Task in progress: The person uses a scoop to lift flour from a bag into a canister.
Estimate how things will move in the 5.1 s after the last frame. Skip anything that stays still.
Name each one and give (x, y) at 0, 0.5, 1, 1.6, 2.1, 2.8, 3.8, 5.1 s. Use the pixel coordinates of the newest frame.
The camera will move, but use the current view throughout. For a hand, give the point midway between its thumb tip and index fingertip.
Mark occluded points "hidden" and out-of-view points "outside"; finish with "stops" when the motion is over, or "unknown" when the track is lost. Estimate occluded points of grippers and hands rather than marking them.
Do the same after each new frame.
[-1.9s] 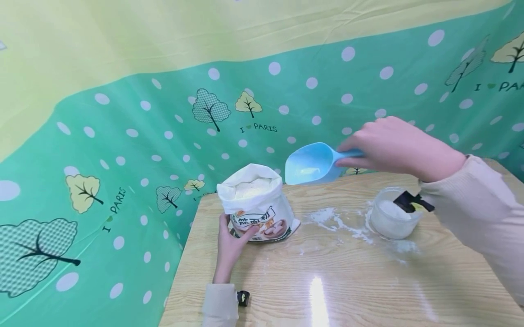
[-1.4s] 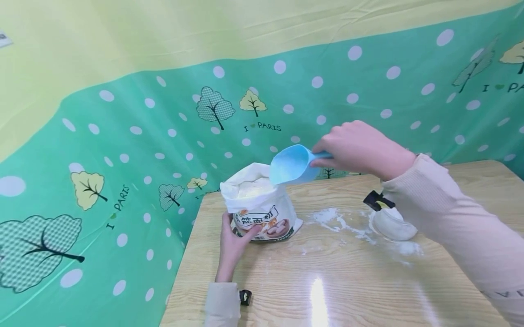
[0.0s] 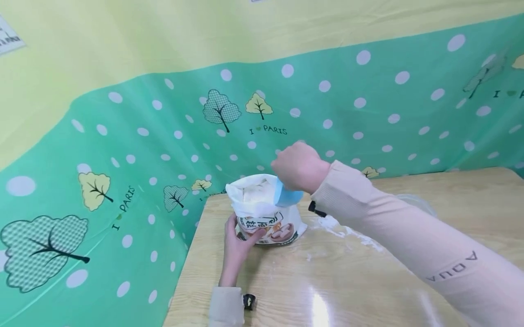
light blue plastic scoop: (287, 192) (277, 197) (267, 193) (257, 188) (258, 189) (272, 183) (277, 182) (291, 176)
right hand: (289, 178) (272, 181) unknown

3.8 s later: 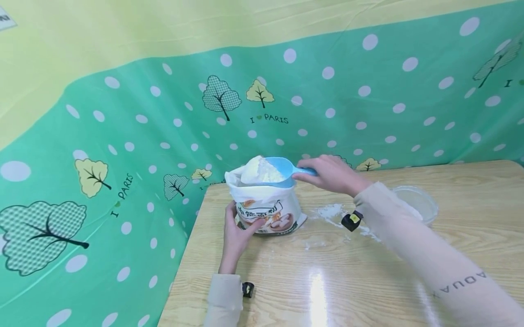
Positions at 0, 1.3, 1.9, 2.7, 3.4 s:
light blue plastic scoop: (277, 172) (292, 166) (311, 161) (347, 160) (379, 164)
right hand: (292, 177) (310, 173) (334, 171) (369, 173) (404, 177)

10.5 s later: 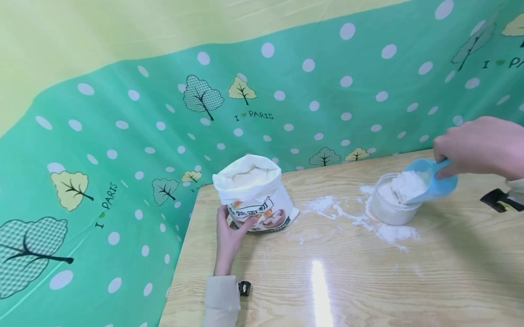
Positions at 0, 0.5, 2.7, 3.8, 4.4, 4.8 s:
light blue plastic scoop: (429, 180) (430, 178) (420, 155) (325, 146) (282, 161) (278, 167)
right hand: (449, 178) (449, 174) (450, 153) (350, 149) (301, 160) (291, 164)

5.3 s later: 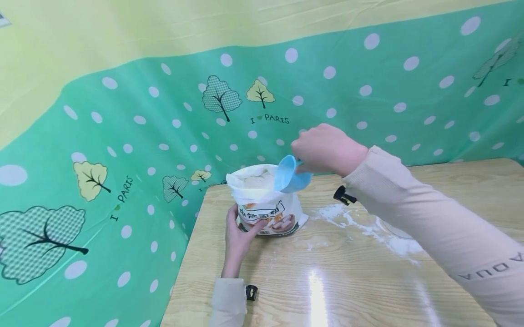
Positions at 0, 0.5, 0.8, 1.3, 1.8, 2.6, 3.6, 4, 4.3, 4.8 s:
light blue plastic scoop: (292, 174) (290, 179) (286, 186) (280, 189) (269, 191) (251, 185) (267, 174) stops
right hand: (302, 171) (294, 170) (287, 168) (274, 172) (265, 177) (256, 187) (279, 179) (281, 177) stops

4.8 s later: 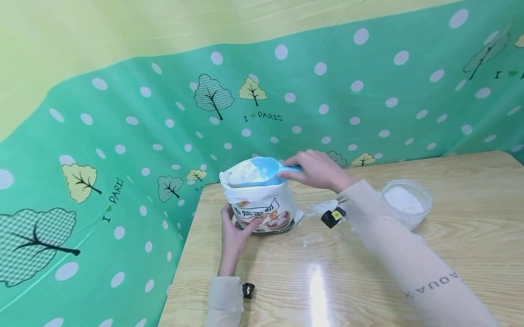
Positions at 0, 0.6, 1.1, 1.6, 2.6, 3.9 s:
light blue plastic scoop: (264, 172) (273, 166) (289, 160) (311, 156) (356, 158) (421, 170)
right hand: (277, 172) (290, 167) (307, 163) (331, 162) (382, 162) (450, 175)

